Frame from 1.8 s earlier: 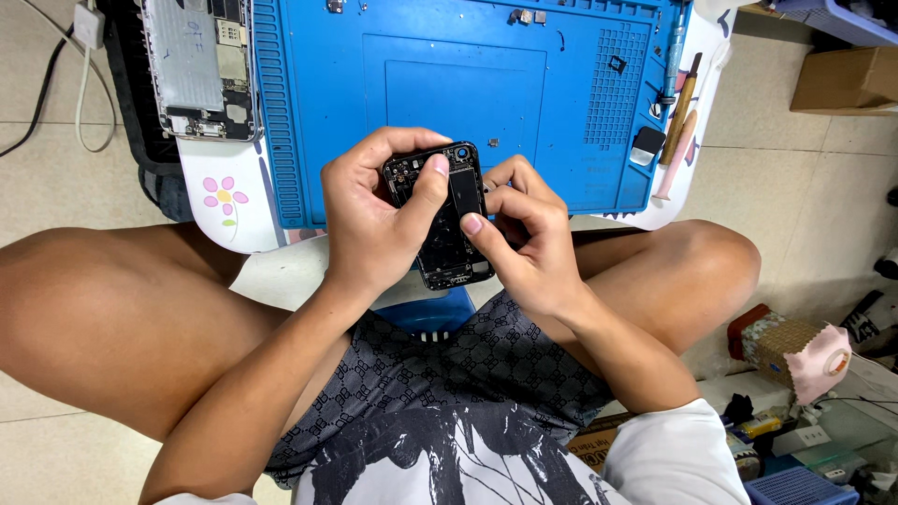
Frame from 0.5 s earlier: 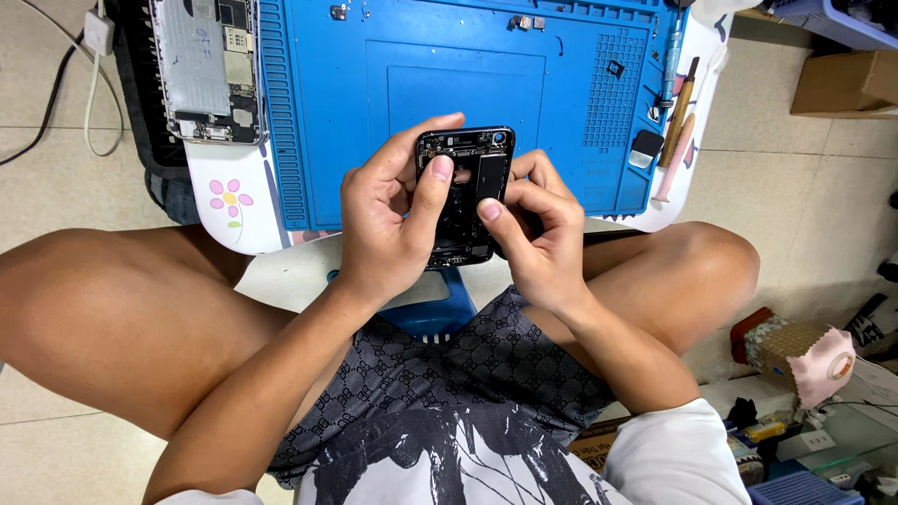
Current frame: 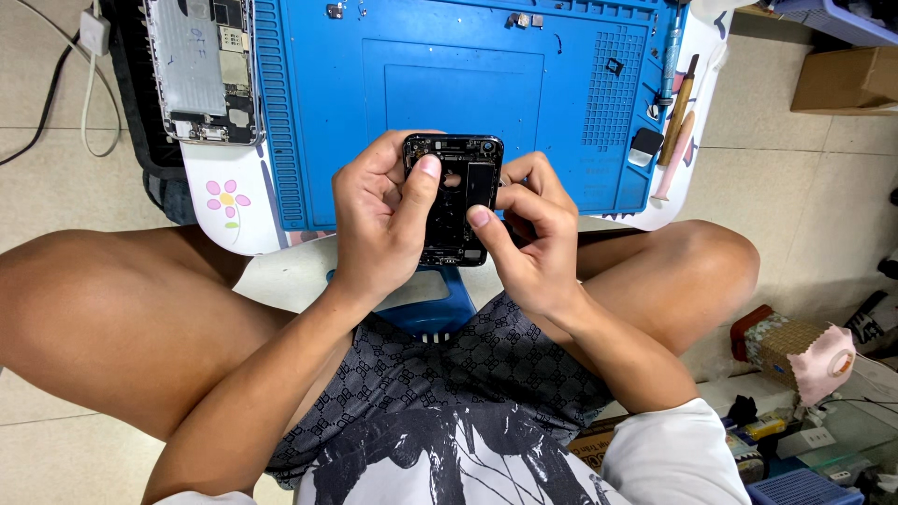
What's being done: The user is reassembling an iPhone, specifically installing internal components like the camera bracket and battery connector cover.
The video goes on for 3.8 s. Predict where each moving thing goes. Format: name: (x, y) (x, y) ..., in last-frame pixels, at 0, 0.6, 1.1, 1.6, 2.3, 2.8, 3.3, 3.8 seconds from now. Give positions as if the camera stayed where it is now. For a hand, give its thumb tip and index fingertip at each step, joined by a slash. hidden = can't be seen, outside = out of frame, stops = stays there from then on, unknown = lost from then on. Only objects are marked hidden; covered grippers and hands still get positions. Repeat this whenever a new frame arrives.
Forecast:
black iPhone housing: (450, 199) (466, 196) (457, 196) (454, 202) (461, 205) (476, 197) (475, 194) (472, 190)
left hand: (427, 156)/(445, 138) (456, 170)/(464, 134) (437, 152)/(454, 136) (435, 155)/(447, 155) (446, 160)/(462, 158) (475, 150)/(487, 119) (466, 155)/(476, 123) (457, 149)/(468, 130)
right hand: (474, 204)/(472, 215) (485, 198)/(479, 208) (481, 201)/(479, 210) (473, 202)/(473, 221) (477, 190)/(462, 196) (495, 179)/(483, 199) (494, 177)/(474, 181) (494, 181)/(482, 190)

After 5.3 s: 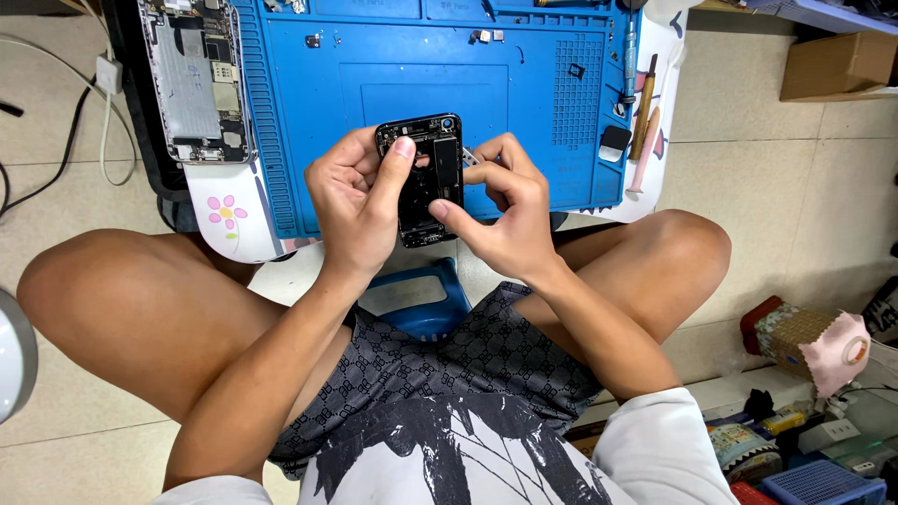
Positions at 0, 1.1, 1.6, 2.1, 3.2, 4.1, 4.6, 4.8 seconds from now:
black iPhone housing: (424, 180) (420, 170) (405, 168) (410, 166) (439, 207) (421, 206) (430, 217) (436, 230)
curved metal tweezers: (469, 157) (468, 160) (460, 177) hidden (463, 142) (551, 90) (584, 129) (578, 130)
left hand: (404, 140)/(408, 130) (394, 136)/(398, 122) (375, 127)/(376, 130) (382, 123)/(387, 114) (438, 167)/(435, 142) (442, 172)/(430, 143) (454, 188)/(441, 157) (460, 206)/(449, 175)
right hand: (438, 196)/(445, 188) (464, 175)/(452, 196) (430, 219)/(438, 207) (439, 209)/(443, 214) (463, 186)/(463, 201) (542, 126)/(511, 111) (591, 139)/(592, 132) (581, 144)/(588, 134)

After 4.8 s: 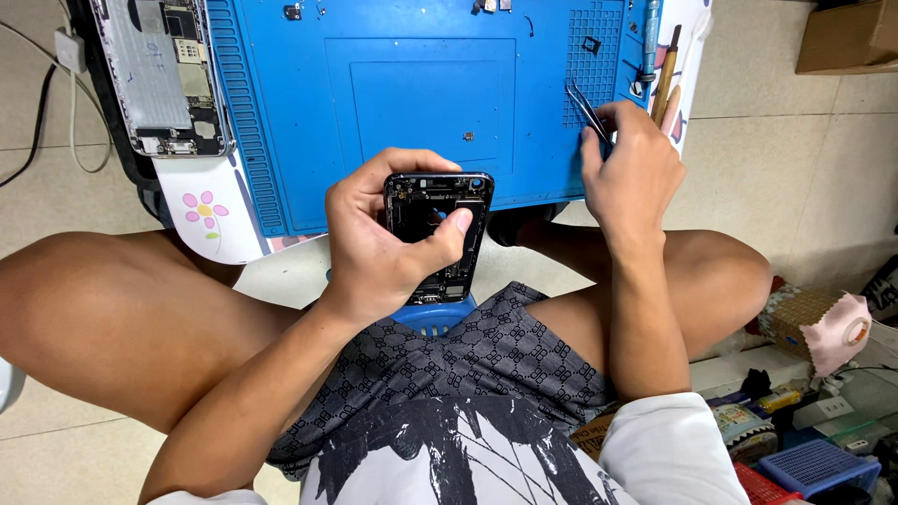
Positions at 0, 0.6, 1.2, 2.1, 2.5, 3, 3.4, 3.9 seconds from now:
black iPhone housing: (436, 237) (437, 239) (426, 216) (392, 181) (408, 187) (414, 200) (417, 200) (440, 207)
left hand: (464, 210)/(451, 175) (463, 212)/(450, 179) (451, 179)/(428, 158) (421, 153)/(400, 152) (432, 165)/(393, 112) (442, 180)/(402, 133) (439, 178)/(403, 135) (455, 191)/(424, 135)
right hand: (592, 130)/(600, 119) (588, 129)/(593, 116) (463, 232)/(449, 217) (483, 134)/(478, 134) (475, 135)/(475, 133) (474, 129)/(489, 136) (489, 125)/(489, 131) (477, 138)/(470, 145)

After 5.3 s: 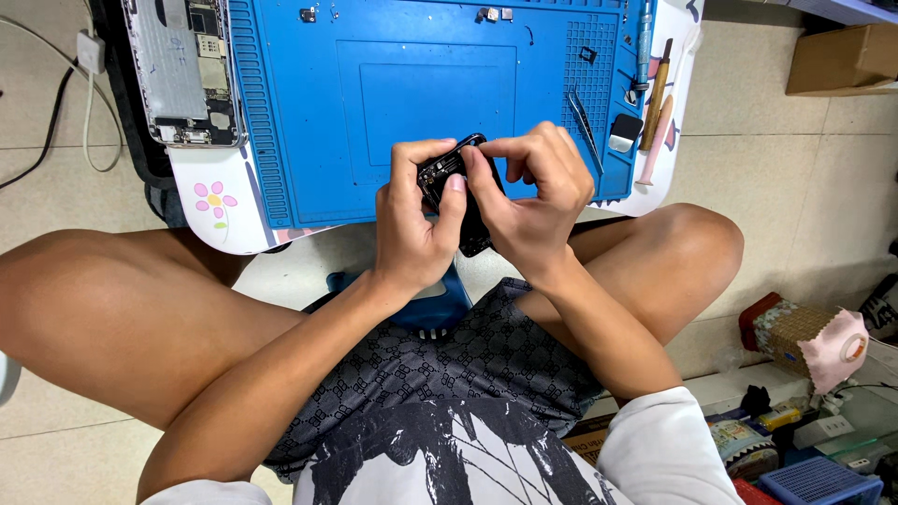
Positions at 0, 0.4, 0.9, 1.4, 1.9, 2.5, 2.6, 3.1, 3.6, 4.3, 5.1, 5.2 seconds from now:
black iPhone housing: (460, 195) (464, 197) (466, 208) (458, 205) (458, 209) (446, 214) (447, 214) (453, 196) (448, 197) (457, 176) (467, 180) (468, 183)
small metal camera bracket: hidden hidden (468, 148) hidden hidden hidden hidden (459, 145) (459, 146) (489, 136) (470, 148) (470, 146)
left hand: (451, 175)/(451, 144) (451, 161)/(447, 152) (450, 156)/(445, 144) (446, 156)/(441, 145) (449, 161)/(449, 146) (452, 158)/(465, 144) (455, 158)/(468, 144) (448, 150)/(463, 132) (447, 151)/(465, 133) (439, 149)/(448, 107) (450, 158)/(453, 134) (450, 158)/(457, 132)
right hand: (473, 141)/(473, 149) (474, 144)/(488, 146) (470, 151)/(486, 143) (468, 147)/(479, 132) (467, 153)/(480, 138) (463, 157)/(480, 144) (464, 157)/(483, 144) (462, 145)/(467, 140) (460, 146)/(467, 143) (484, 142)/(492, 149) (473, 150)/(481, 152) (473, 151)/(478, 152)

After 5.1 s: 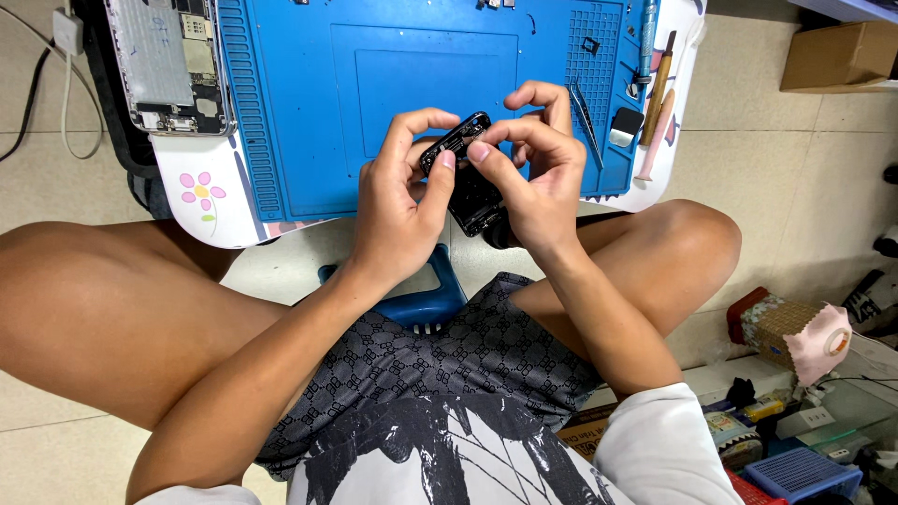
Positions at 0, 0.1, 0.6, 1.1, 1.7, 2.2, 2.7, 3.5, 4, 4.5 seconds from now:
black iPhone housing: (467, 175) (468, 178) (462, 186) (454, 188) (453, 196) (452, 199) (454, 206) (449, 195) stops
left hand: (449, 152)/(453, 127) (450, 152)/(457, 125) (446, 149)/(461, 122) (440, 141)/(450, 115) (457, 146)/(463, 149) (462, 150)/(462, 159) (461, 151)/(463, 161) (442, 151)/(453, 126) (448, 156)/(460, 133) (455, 155)/(460, 137)

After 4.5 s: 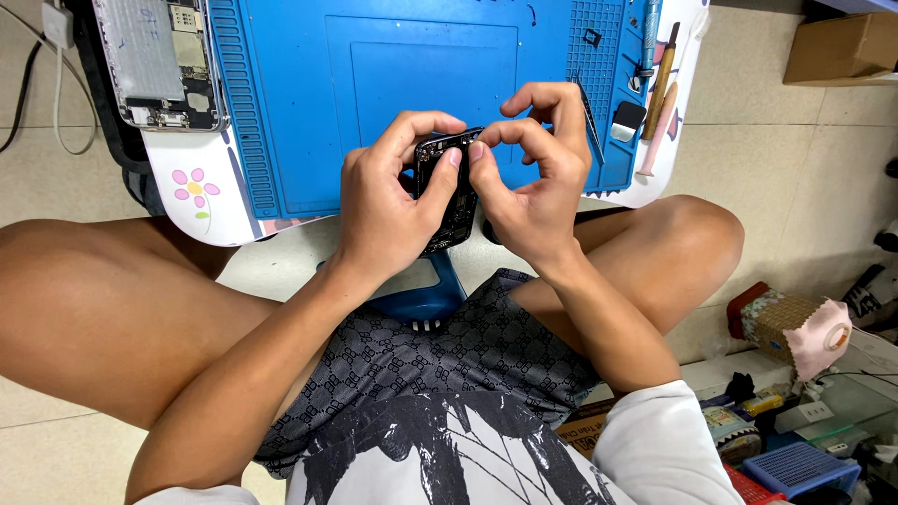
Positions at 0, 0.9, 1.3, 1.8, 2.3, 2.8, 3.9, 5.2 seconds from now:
black iPhone housing: (450, 191) (436, 197) (437, 201) (436, 208) (435, 219) (433, 214) stops
small metal camera bracket: (473, 139) hidden hidden (460, 148) (458, 158) stops
right hand: (480, 141)/(477, 147) (466, 141)/(471, 124) (463, 139)/(460, 132) (462, 147)/(459, 137) (460, 157)/(458, 148) stops

